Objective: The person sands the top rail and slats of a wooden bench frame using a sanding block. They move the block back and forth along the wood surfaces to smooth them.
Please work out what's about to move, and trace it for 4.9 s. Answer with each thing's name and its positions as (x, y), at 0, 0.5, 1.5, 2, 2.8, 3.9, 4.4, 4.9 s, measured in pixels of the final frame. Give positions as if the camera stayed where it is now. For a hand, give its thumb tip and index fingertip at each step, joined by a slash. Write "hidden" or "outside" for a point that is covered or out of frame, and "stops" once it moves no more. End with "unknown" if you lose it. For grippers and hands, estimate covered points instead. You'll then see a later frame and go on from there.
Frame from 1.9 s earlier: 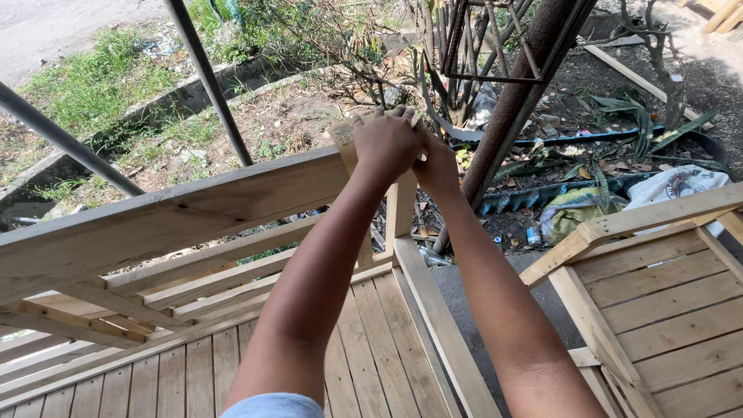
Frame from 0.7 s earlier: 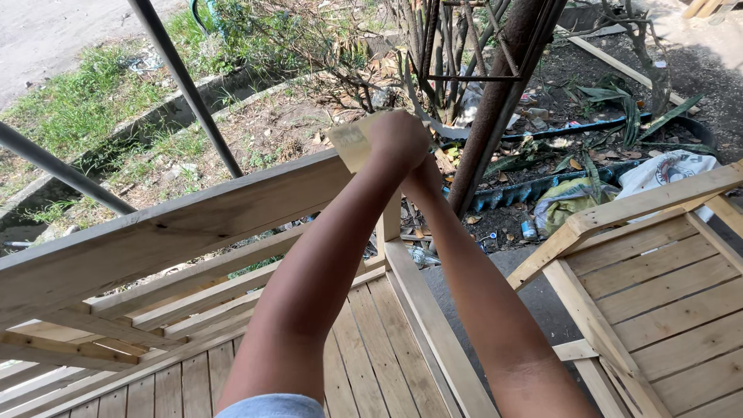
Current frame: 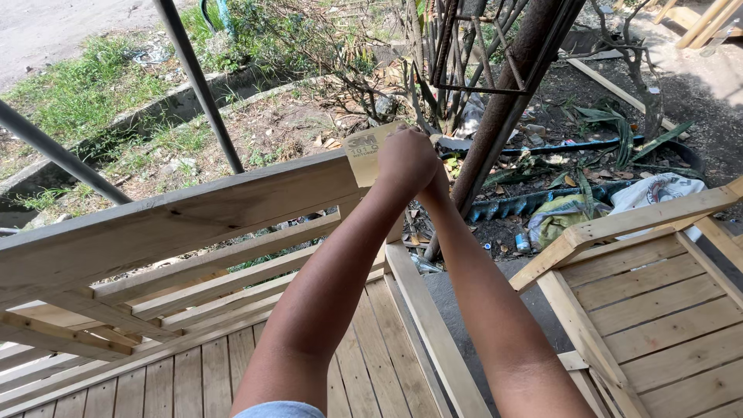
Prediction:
tan sandpaper sheet: (375, 151) (361, 147) (352, 151) (115, 235) (67, 258) (291, 173) (287, 164) (115, 224)
left hand: (420, 138)/(418, 142) (407, 145)/(404, 149) (382, 141)/(382, 121) (153, 200)/(150, 195) (106, 221)/(104, 209) (308, 178)/(315, 154) (307, 166)/(314, 144) (147, 189)/(148, 195)
right hand: (390, 160)/(401, 141) (383, 162)/(393, 150) (366, 160)/(375, 147) (344, 166)/(354, 132) (335, 175)/(341, 142) (338, 170)/(335, 142) (332, 163)/(332, 137) (329, 162)/(330, 135)

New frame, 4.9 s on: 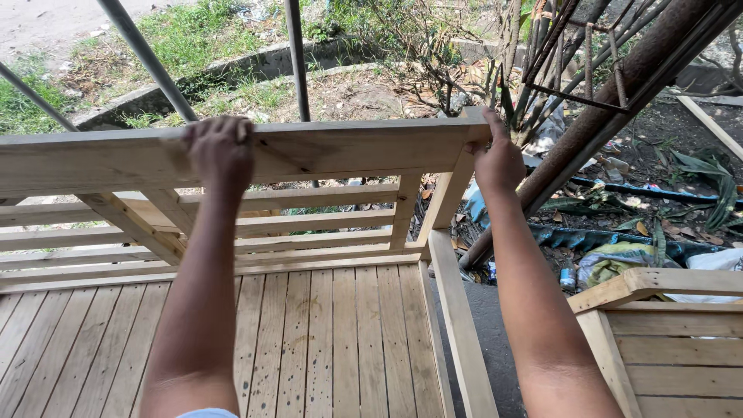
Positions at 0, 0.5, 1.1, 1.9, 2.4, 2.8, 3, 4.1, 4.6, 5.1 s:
tan sandpaper sheet: (203, 147) (420, 117) (335, 128) (499, 132) (482, 148) (462, 149) (513, 135) (463, 174) (457, 161) (372, 165)
left hand: (252, 114)/(249, 123) (442, 124)/(463, 95) (359, 137)/(375, 108) (505, 156)/(531, 141) (494, 171)/(519, 157) (480, 167)/(504, 151) (513, 166)/(542, 145) (489, 188)/(508, 174) (472, 179)/(492, 166) (388, 180)/(403, 168)
right hand: (470, 143)/(487, 107) (485, 139)/(503, 103) (491, 130)/(514, 93) (551, 125)/(537, 119) (552, 141)/(531, 138) (552, 144)/(529, 141) (547, 146)/(524, 142) (548, 148)/(513, 145) (546, 140)/(519, 136) (535, 141)/(505, 136)

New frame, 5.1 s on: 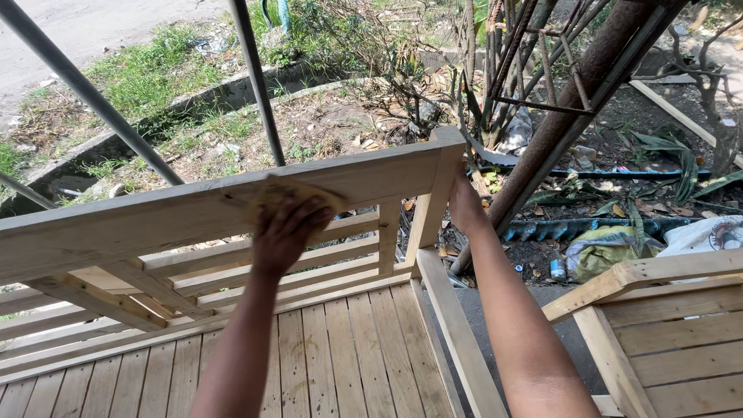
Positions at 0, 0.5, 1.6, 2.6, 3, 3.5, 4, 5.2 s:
tan sandpaper sheet: (293, 206) (391, 194) (380, 193) (339, 199) (283, 207) (298, 199) (364, 181) (228, 202)
left hand: (314, 218)/(327, 203) (402, 215)/(418, 197) (399, 221)/(411, 202) (366, 214)/(375, 195) (313, 226)/(318, 209) (326, 218)/(336, 200) (386, 201)/(390, 181) (241, 220)/(261, 208)
right hand: (463, 155)/(436, 151) (454, 165)/(428, 159) (452, 167)/(424, 163) (456, 154)/(441, 154) (459, 153)/(449, 150) (415, 173)/(388, 192) (416, 166)/(399, 173) (439, 158)/(425, 175)

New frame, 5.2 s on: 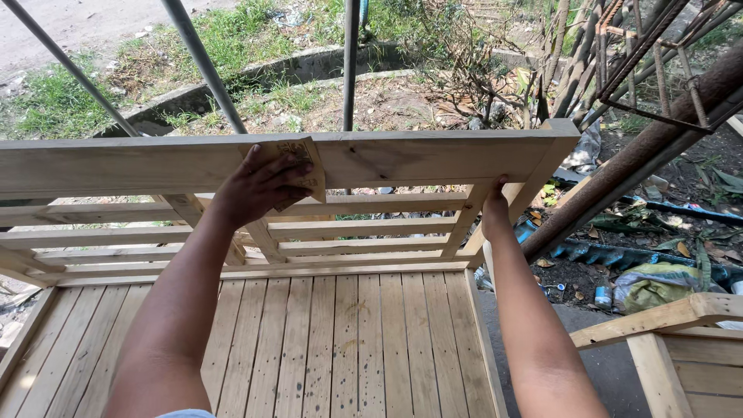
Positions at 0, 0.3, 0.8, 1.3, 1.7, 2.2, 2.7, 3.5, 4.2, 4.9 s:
tan sandpaper sheet: (286, 170) (384, 170) (239, 174) (315, 175) (248, 179) (208, 184) (427, 191) (281, 208) (264, 214) (352, 213)
left hand: (294, 190)/(316, 182) (405, 195)/(420, 170) (264, 192)/(271, 177) (336, 198)/(344, 178) (277, 196)/(282, 180) (236, 207)/(244, 191) (448, 219)/(447, 207) (309, 228)/(309, 209) (290, 235)/(295, 226) (371, 224)/(391, 210)
right hand: (504, 161)/(482, 177) (497, 167)/(490, 176) (437, 177)/(421, 173) (453, 158)/(431, 149) (452, 159)/(433, 143) (488, 196)/(464, 198) (487, 197)/(478, 194) (488, 202)/(495, 201) (486, 208)/(492, 206) (489, 217)/(484, 217)

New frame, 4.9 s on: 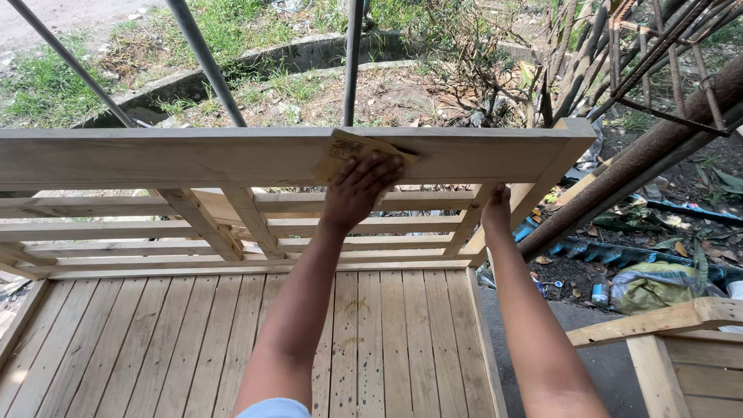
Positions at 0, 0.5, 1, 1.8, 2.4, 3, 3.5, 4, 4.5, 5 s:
tan sandpaper sheet: (365, 163) (361, 148) (399, 148) (394, 157) (443, 152) (396, 162) (405, 155) (432, 158) (476, 158) (331, 157)
left hand: (384, 175)/(404, 160) (399, 149)/(404, 120) (423, 155)/(434, 124) (424, 154)/(411, 129) (463, 161)/(474, 140) (437, 159)/(416, 141) (451, 151)/(444, 125) (438, 176)/(446, 143) (475, 175)/(498, 157) (370, 157)/(349, 128)
right hand: (497, 177)/(490, 180) (484, 138)/(495, 126) (482, 136)/(488, 126) (516, 134)/(518, 125) (517, 139)/(516, 130) (582, 136)/(546, 129) (592, 132)/(571, 107) (564, 137)/(549, 116) (564, 135)/(540, 130) (502, 125)/(499, 114)

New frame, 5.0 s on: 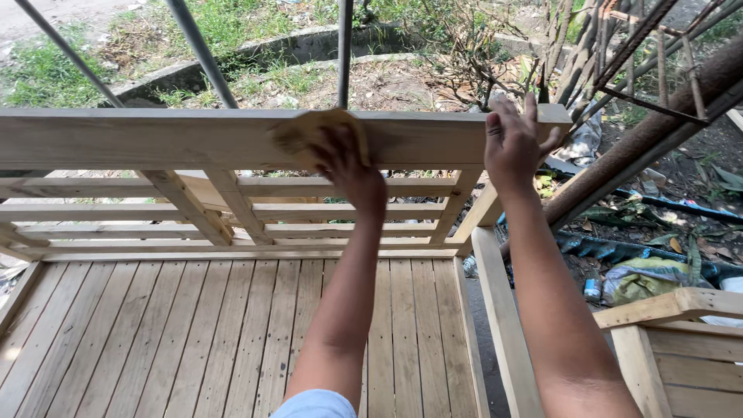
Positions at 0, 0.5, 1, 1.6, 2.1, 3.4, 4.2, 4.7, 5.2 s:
tan sandpaper sheet: (320, 139) (156, 121) (147, 156) (129, 164) (269, 181) (282, 203) (291, 215) (228, 220) (265, 198)
left hand: (360, 140)/(338, 110) (220, 116)/(199, 87) (191, 157)/(156, 139) (156, 145)/(105, 149) (280, 168)/(251, 164) (293, 196)/(270, 185) (310, 208)/(280, 199) (257, 207)/(251, 202) (291, 183)/(260, 182)
right hand: (490, 109)/(489, 99) (394, 118)/(398, 105) (360, 128)/(365, 113) (342, 137)/(345, 119) (353, 150)/(358, 121) (375, 182)/(383, 142) (370, 193)/(380, 153) (370, 200)/(378, 157) (378, 180)/(388, 136)

